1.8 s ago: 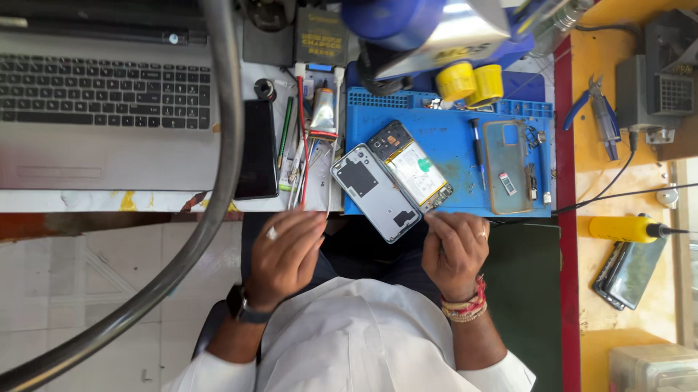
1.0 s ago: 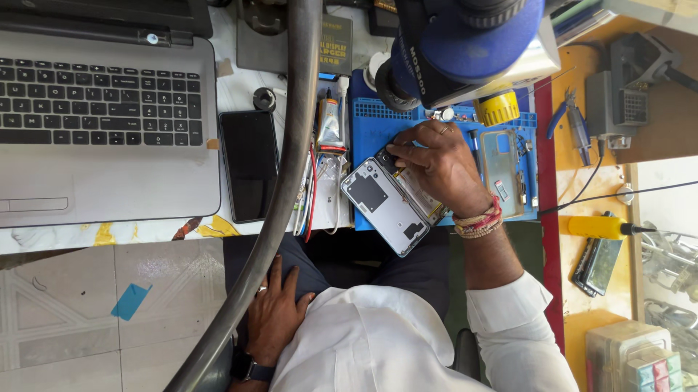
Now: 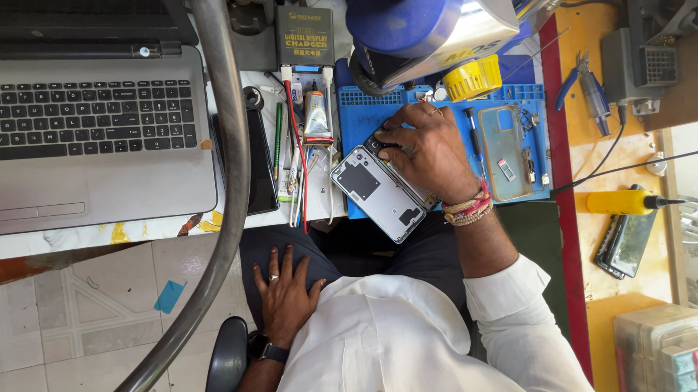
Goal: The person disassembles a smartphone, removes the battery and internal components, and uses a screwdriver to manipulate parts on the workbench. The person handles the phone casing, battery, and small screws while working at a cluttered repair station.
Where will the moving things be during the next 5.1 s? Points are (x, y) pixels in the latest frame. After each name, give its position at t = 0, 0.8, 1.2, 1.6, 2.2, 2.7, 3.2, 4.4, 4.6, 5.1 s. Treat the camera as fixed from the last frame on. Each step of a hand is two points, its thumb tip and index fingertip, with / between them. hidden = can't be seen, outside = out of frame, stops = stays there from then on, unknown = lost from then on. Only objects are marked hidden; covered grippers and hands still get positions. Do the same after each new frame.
small black phone speaker cover: (529, 164) (529, 164) (529, 164) (530, 163) (532, 160) (534, 159) (532, 156) (495, 200) (503, 195) (511, 192)
right hand: (384, 156)/(379, 138) (386, 159)/(372, 151) (388, 159)/(372, 151) (490, 149)/(494, 143) (499, 131)/(501, 129) (536, 165)/(540, 160) (529, 174)/(531, 163) (495, 204)/(499, 203) (504, 202)/(508, 201) (512, 203)/(507, 189)

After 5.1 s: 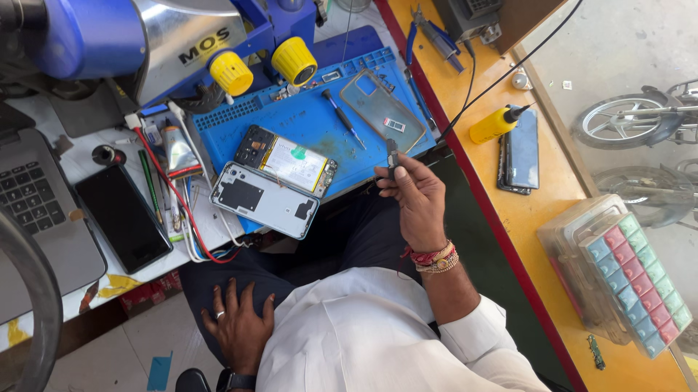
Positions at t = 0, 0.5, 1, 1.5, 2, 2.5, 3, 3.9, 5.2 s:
small black phone speaker cover: (393, 159) (378, 179) (305, 256) (319, 262) (323, 257) (338, 232) (339, 164) (328, 180) (329, 176)
left hand: (270, 297)/(249, 285) (271, 301)/(249, 288) (295, 291)/(287, 274) (314, 262)/(312, 260) (308, 258)/(305, 256) (315, 254)/(301, 230) (293, 206)/(294, 167) (303, 204)/(309, 185) (319, 216)/(314, 195)
right hand: (400, 169)/(392, 157) (381, 185)/(378, 183) (320, 267)/(320, 258) (339, 267)/(341, 263) (332, 256)/(334, 265) (346, 229)/(357, 220) (335, 170)/(343, 155) (326, 174)/(334, 158) (341, 160)/(335, 158)

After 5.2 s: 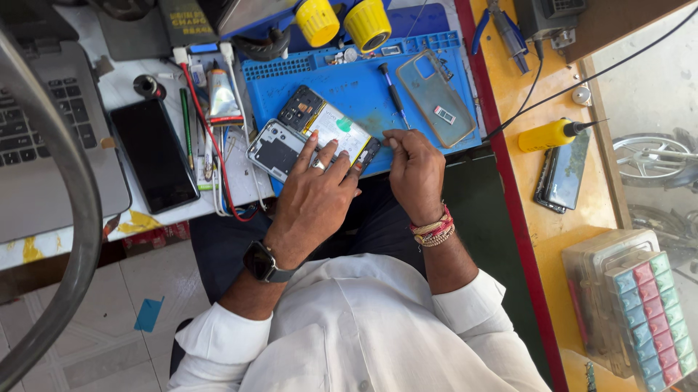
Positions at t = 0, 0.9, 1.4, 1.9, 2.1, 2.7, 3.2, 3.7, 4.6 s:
blue and black precision screwdriver: (394, 96) (394, 96) (394, 96) (394, 96) (394, 96) (390, 82) (466, 94) (454, 107) (365, 143)
left hand: (359, 189)/(358, 168) (364, 197)/(363, 164) (362, 194)/(361, 161) (296, 203)/(269, 175) (293, 208)/(267, 181) (284, 267)/(264, 248) (282, 262)/(259, 249) (281, 261)/(259, 249) (300, 179)/(323, 170)
right hand: (393, 137)/(386, 133) (386, 146)/(383, 139) (382, 162)/(379, 140) (363, 181)/(371, 144) (376, 166)/(383, 145) (388, 93)/(398, 91) (463, 92)/(477, 81) (446, 112)/(475, 94) (363, 148)/(398, 96)

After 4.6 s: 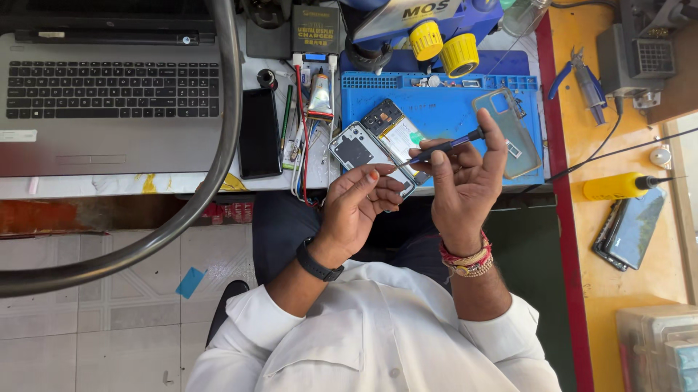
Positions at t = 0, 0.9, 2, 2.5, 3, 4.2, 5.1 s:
blue and black precision screwdriver: (438, 149) (428, 159) (426, 166) (432, 166) (436, 110) (405, 109) (403, 109)
left hand: (370, 172)/(391, 169) (372, 178)/(385, 180) (374, 180)/(383, 182) (373, 181)/(389, 180) (371, 150)/(369, 122) (368, 132)/(377, 108) (364, 143)/(373, 124)
right hand: (436, 152)/(479, 112) (425, 166)/(466, 127) (421, 172)/(463, 140) (430, 171)/(472, 139) (429, 116)/(461, 78) (396, 114)/(411, 76) (388, 115)/(392, 81)

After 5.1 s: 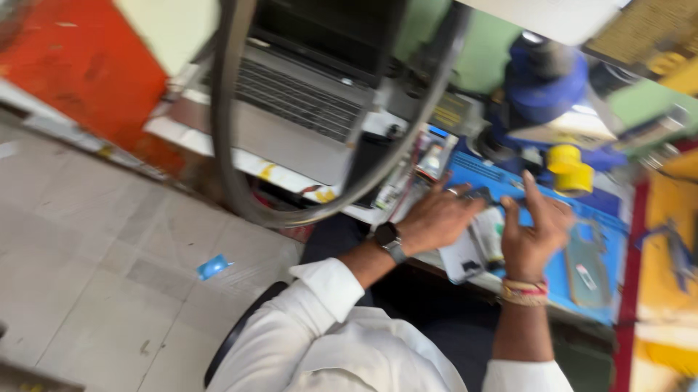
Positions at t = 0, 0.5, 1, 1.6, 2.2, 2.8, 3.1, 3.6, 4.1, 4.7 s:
blue and black precision screwdriver: (518, 197) (517, 197) (522, 195) (524, 192) (524, 193) (588, 237) (603, 249) (593, 244) (572, 233) (519, 208)
left hand: (468, 213)/(481, 201) (474, 211)/(487, 200) (474, 209)/(488, 200) (474, 209)/(487, 200) (472, 210)/(485, 202) (476, 222)/(490, 203) (405, 233)/(397, 232) (356, 298)/(349, 258) (365, 295)/(351, 254) (368, 290)/(352, 253)
right hand: (505, 199)/(524, 175) (506, 196)/(533, 173) (515, 194)/(534, 166) (517, 197)/(541, 167) (516, 197)/(542, 165) (570, 230)/(634, 227) (587, 244)/(655, 246) (577, 240)/(638, 237) (551, 228)/(617, 226) (504, 206)/(548, 190)

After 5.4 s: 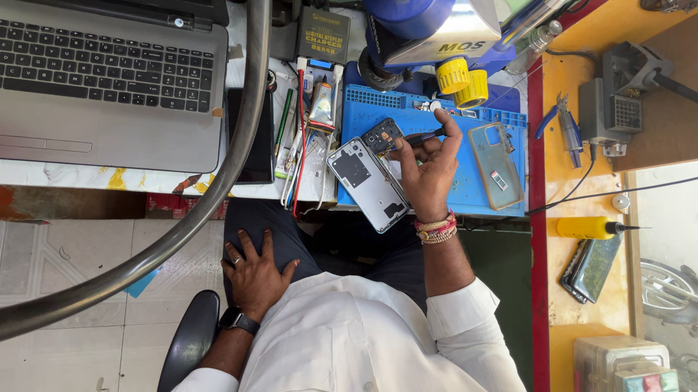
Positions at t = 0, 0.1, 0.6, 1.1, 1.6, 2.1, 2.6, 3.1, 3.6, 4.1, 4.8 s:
blue and black precision screwdriver: (416, 139) (415, 140) (413, 139) (416, 141) (413, 140) (401, 142) (392, 139) (399, 132) (397, 145) (399, 141) (398, 131)
right hand: (399, 141)/(438, 111) (399, 143)/(438, 111) (401, 142)/(436, 113) (401, 144)/(437, 115) (399, 145)/(434, 116) (391, 145)/(418, 112) (385, 143)/(398, 112) (395, 141)/(406, 106) (390, 140)/(400, 111) (391, 141)/(401, 106) (391, 142)/(408, 105)

